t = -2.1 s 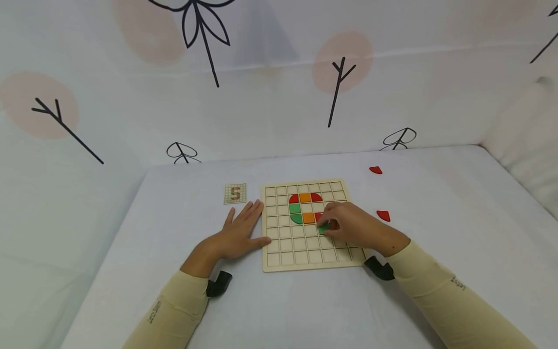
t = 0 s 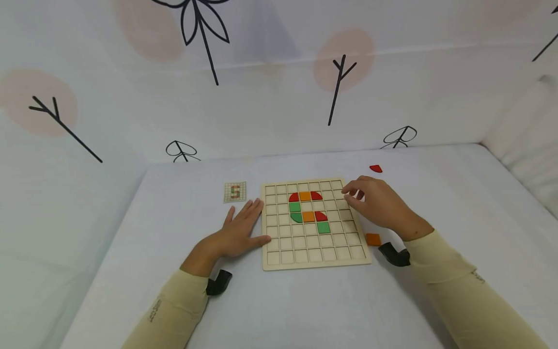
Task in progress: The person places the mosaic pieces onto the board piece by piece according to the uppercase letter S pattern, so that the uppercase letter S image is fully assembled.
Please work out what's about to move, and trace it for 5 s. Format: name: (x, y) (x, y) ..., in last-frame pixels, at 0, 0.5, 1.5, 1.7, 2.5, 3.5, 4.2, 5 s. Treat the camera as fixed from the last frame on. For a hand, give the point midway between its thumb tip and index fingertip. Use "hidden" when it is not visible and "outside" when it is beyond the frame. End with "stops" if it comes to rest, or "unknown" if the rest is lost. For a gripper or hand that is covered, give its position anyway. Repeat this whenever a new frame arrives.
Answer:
red quarter-circle mosaic tile: (376, 169) (376, 169) (375, 168) (375, 168) (372, 171) (356, 181) (332, 209) (327, 232)
right hand: (354, 198) (371, 187) (385, 171) (387, 170) (386, 172) (366, 179) (342, 209) (335, 231)

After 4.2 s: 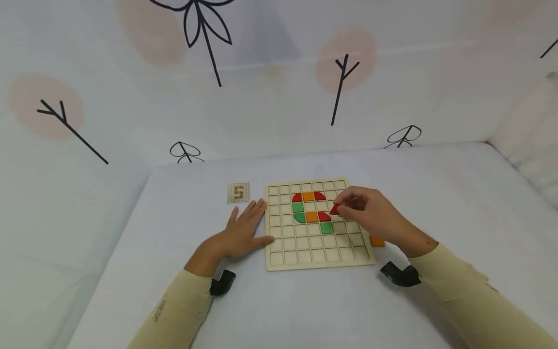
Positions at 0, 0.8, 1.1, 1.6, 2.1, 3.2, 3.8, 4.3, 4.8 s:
red quarter-circle mosaic tile: (335, 209) (329, 232) (329, 236) (329, 239) stops
right hand: (345, 209) (337, 231) (337, 235) (337, 238) (336, 240) (335, 242) (334, 243) (334, 243) (347, 223)

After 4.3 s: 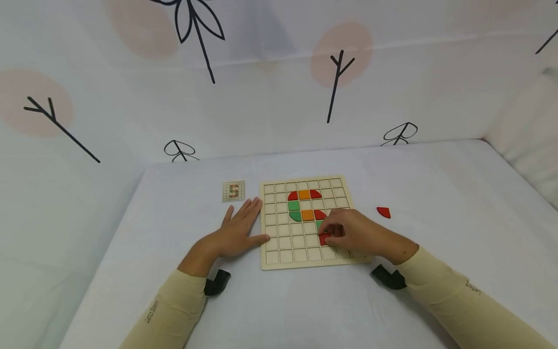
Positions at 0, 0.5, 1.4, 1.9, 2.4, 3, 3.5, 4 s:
right hand: (330, 241) (343, 221) (375, 195) (381, 210) (382, 235) stops

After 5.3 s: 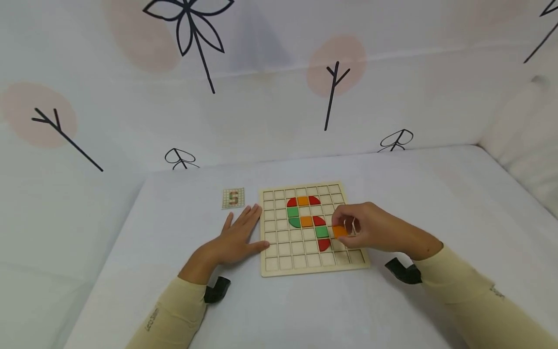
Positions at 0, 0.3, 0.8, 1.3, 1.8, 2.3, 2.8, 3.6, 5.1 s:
orange square mosaic tile: (340, 231) (333, 230) (318, 220) (311, 236) (311, 246) stops
right hand: (345, 237) (338, 234) (323, 224) (315, 241) (317, 252) (318, 252) (320, 252) (319, 251) (319, 245)

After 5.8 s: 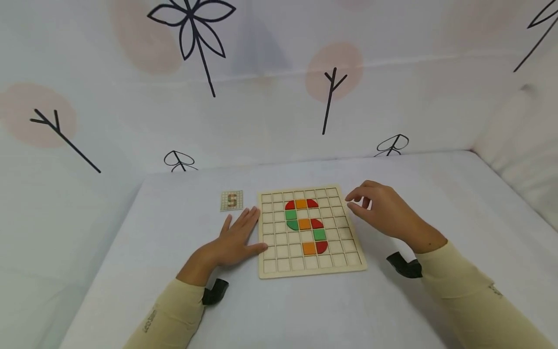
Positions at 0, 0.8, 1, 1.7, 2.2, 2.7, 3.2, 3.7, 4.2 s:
red quarter-circle mosaic tile: (378, 220) (378, 220) (378, 220) (378, 221) (377, 220) (374, 221) (367, 223) (355, 218) (323, 212)
right hand: (357, 207) (376, 210) (382, 212) (387, 222) (387, 224) (384, 224) (375, 227) (359, 220) (327, 218)

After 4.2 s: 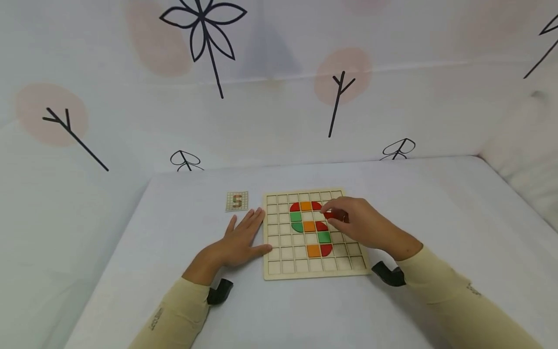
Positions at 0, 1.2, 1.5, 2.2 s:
red quarter-circle mosaic tile: (329, 215) (300, 245) (299, 250) (300, 250)
right hand: (333, 221) (305, 247) (304, 251) (304, 253)

